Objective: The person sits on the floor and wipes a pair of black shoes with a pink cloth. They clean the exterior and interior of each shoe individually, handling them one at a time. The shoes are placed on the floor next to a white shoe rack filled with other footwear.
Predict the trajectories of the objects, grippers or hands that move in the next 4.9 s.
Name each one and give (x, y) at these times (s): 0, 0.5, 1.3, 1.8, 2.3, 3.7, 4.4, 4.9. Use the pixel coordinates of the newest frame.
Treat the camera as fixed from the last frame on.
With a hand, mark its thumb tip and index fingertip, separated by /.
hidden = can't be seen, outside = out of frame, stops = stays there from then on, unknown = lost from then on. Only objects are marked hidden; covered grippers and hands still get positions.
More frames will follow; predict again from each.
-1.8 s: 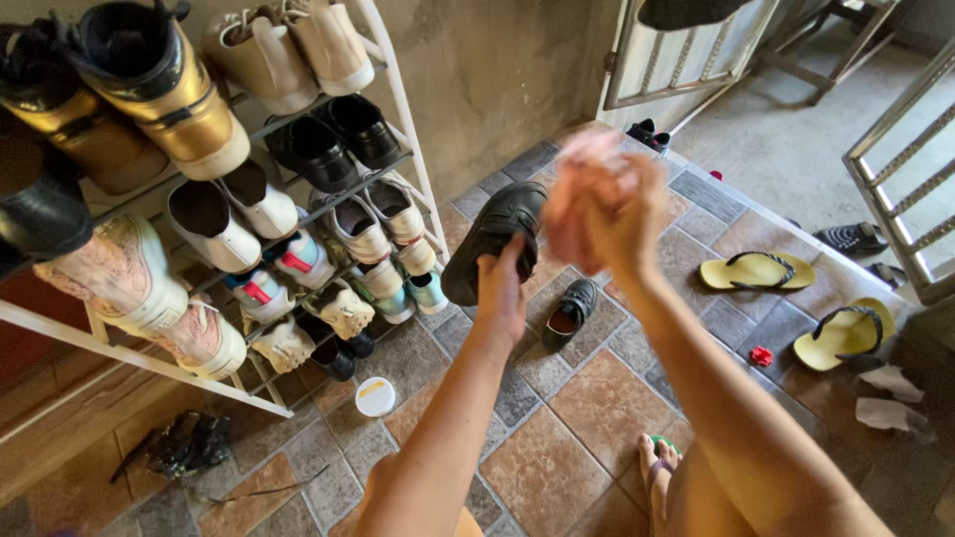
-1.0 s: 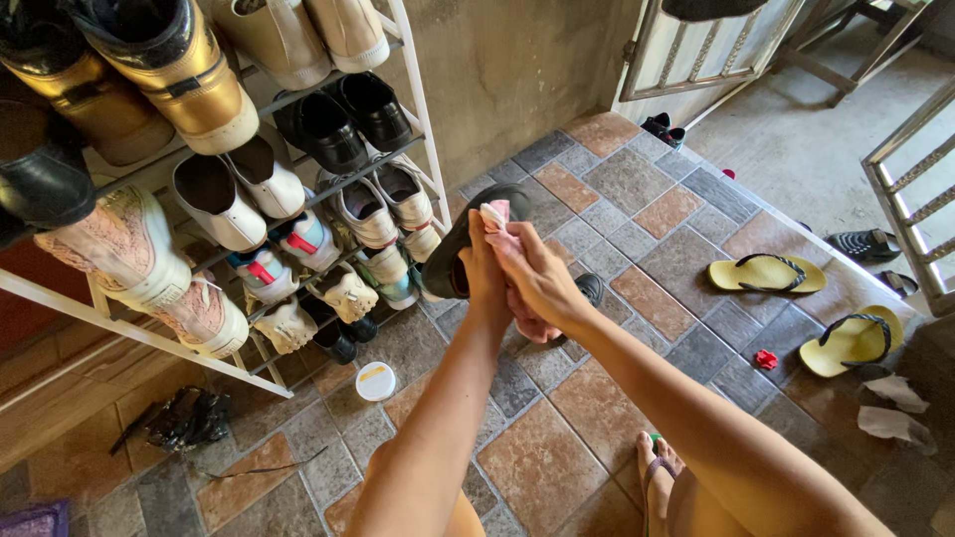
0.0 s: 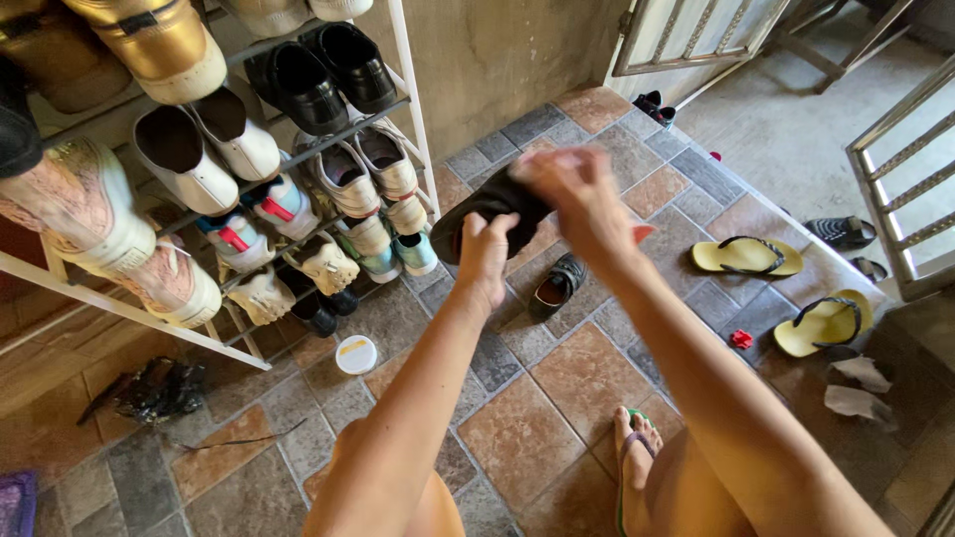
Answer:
black leather shoe: (489, 212) (503, 200) (507, 197) (476, 203) (495, 202) (518, 188) (503, 206) (511, 192)
pink cloth: (552, 176) (571, 172) (600, 153) (538, 170) (589, 157) (542, 172) (537, 186) (583, 150)
left hand: (515, 216)/(506, 220) (517, 210)/(507, 216) (510, 223)/(504, 218) (519, 235)/(517, 233) (519, 237)/(521, 225) (492, 201)/(500, 189) (493, 208)/(491, 207) (487, 204)/(495, 192)
right hand: (562, 202)/(527, 168) (571, 199)/(540, 157) (596, 190)/(574, 136) (565, 194)/(547, 157) (561, 195)/(542, 161) (563, 203)/(523, 164) (564, 208)/(532, 162) (560, 195)/(543, 150)

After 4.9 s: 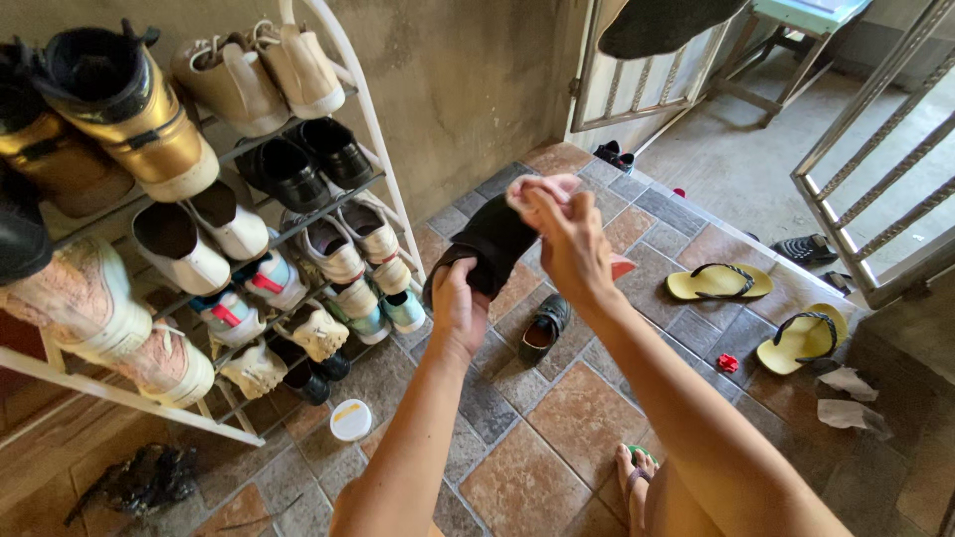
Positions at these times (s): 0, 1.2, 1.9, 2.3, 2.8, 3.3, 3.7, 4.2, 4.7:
black leather shoe: (486, 243) (510, 232) (458, 233) (484, 245) (477, 244) (449, 218) (428, 222) (486, 220) (471, 236)
pink cloth: (543, 201) (562, 258) (469, 260) (498, 220) (494, 203) (530, 198) (512, 274) (532, 204) (581, 270)
left hand: (466, 256)/(473, 245) (480, 253)/(486, 245) (448, 252)/(450, 250) (457, 246)/(461, 247) (444, 243)/(453, 243) (433, 236)/(426, 239) (421, 238)/(420, 235) (469, 238)/(469, 232) (490, 264)/(474, 249)
right hand: (529, 241)/(508, 205) (550, 203)/(554, 224) (486, 280)/(459, 243) (501, 250)/(497, 215) (504, 249)/(490, 202) (530, 237)/(519, 197) (507, 284)/(479, 261) (527, 244)/(496, 209) (549, 247)/(542, 230)

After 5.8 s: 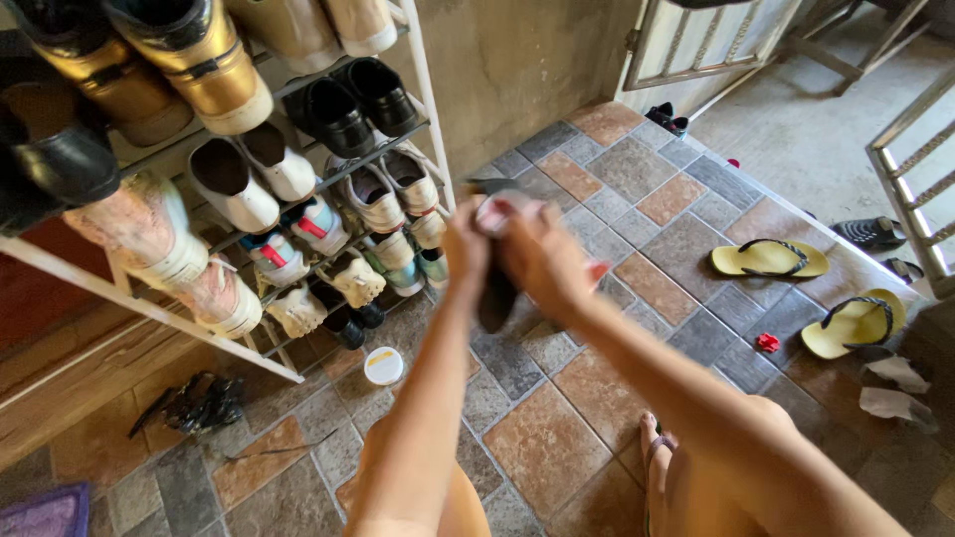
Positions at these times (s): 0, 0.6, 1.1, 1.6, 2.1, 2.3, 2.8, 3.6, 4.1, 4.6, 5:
black leather shoe: (498, 261) (501, 265) (524, 265) (524, 264) (528, 247) (530, 242) (505, 262) (507, 236) (498, 228) (489, 226) (490, 227)
pink cloth: (507, 221) (530, 211) (558, 196) (563, 193) (587, 235) (615, 236) (533, 265) (562, 221) (548, 201) (531, 195) (531, 198)
left hand: (484, 200)/(490, 218) (508, 217)/(510, 214) (529, 232)/(527, 232) (522, 215)/(523, 213) (533, 212)/(531, 211) (537, 217)/(534, 213) (480, 202)/(505, 232) (495, 191)/(489, 231) (466, 184)/(473, 224) (458, 188)/(472, 206) (459, 187)/(468, 206)
right hand: (514, 233)/(513, 204) (529, 222)/(528, 201) (548, 206)/(553, 195) (553, 187)/(553, 169) (565, 185)/(558, 187) (573, 204)/(571, 198) (512, 244)/(529, 234) (552, 171)/(550, 170) (518, 223)/(519, 197) (522, 224)/(510, 201) (517, 210)/(512, 187)

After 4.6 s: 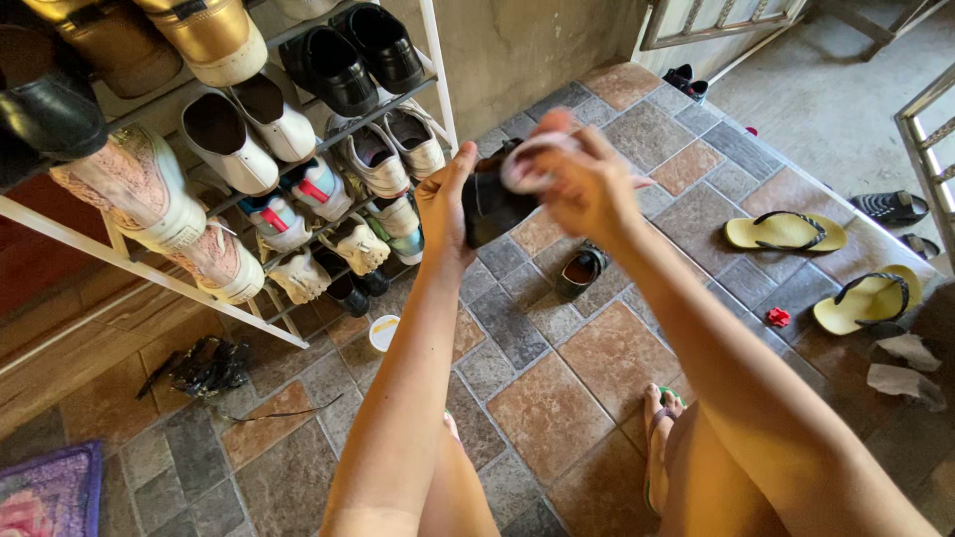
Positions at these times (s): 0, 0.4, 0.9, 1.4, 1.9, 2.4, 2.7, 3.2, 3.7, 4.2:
black leather shoe: (497, 194) (498, 195) (478, 211) (484, 198) (526, 173) (542, 181) (559, 175) (521, 165) (499, 188) (506, 177)
pink cloth: (543, 161) (543, 163) (492, 180) (515, 163) (609, 189) (607, 137) (622, 128) (628, 117) (551, 143) (579, 131)
left hand: (465, 152)/(479, 172) (466, 150)/(475, 172) (463, 157)/(464, 187) (466, 160)/(466, 183) (457, 156)/(463, 179) (495, 182)/(504, 201) (500, 182)/(513, 185) (511, 171)/(516, 167) (553, 206)/(546, 214) (544, 217)/(542, 214)
right hand: (532, 193)/(520, 167) (528, 177)/(523, 152) (513, 185)/(512, 161) (516, 186)/(514, 164) (613, 135)/(598, 120) (575, 178)/(601, 107) (595, 183)/(614, 101) (582, 148)/(601, 114) (567, 140)/(572, 129) (572, 134)/(566, 117)

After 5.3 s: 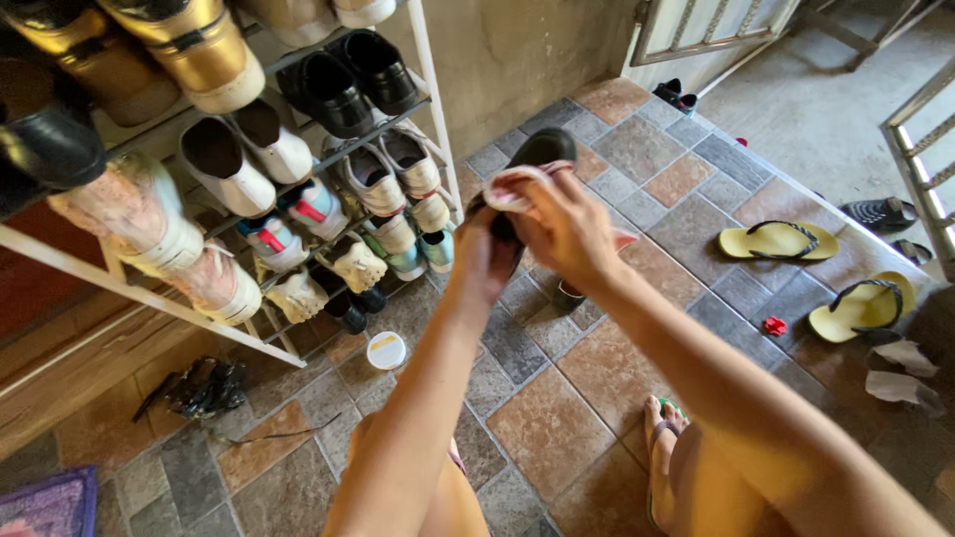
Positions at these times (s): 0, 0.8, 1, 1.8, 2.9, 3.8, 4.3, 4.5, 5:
black leather shoe: (519, 186) (512, 186) (518, 189) (508, 221) (513, 257) (492, 220) (489, 214) (516, 204) (492, 211)
pink cloth: (522, 194) (540, 174) (547, 160) (523, 202) (556, 172) (523, 226) (533, 187) (609, 187) (593, 170)
left hand: (500, 198)/(505, 196) (481, 187)/(502, 183) (486, 185)/(502, 186) (508, 220)/(501, 208) (539, 234)/(525, 224) (474, 205)/(481, 200) (468, 201)/(470, 205) (460, 197)/(461, 206) (457, 205)/(473, 200)
right hand: (544, 189)/(528, 163) (541, 171)/(546, 150) (555, 183)/(544, 165) (543, 207)/(537, 175) (567, 167)/(553, 151) (512, 222)/(506, 192) (545, 202)/(530, 170) (580, 171)/(579, 138) (576, 156)/(583, 137)

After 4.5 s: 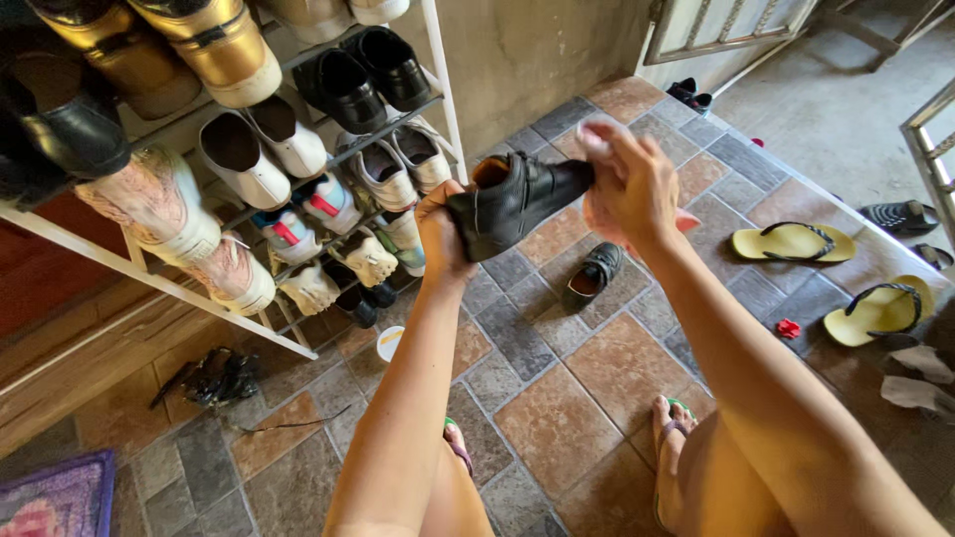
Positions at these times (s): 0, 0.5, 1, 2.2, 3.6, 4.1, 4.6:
black leather shoe: (516, 198) (492, 205) (524, 249) (465, 169) (469, 201) stops
black leather shoe: (594, 274) (594, 274) (594, 274) (594, 274) (565, 227) (568, 212) (570, 192)
pink cloth: (609, 182) (592, 165) (594, 278) (548, 229) (609, 202) (661, 181) (667, 196)
left hand: (461, 192)/(462, 201) (458, 200)/(473, 195) (518, 258)/(528, 235) (489, 202)/(474, 189) (579, 229)/(577, 237) (569, 195)/(559, 208) (592, 204)/(586, 208)
right hand: (580, 166)/(579, 133) (576, 151)/(583, 133) (540, 285)/(539, 249) (532, 215)/(528, 205) (599, 197)/(599, 177) (632, 188)/(611, 151) (644, 182)/(625, 140)

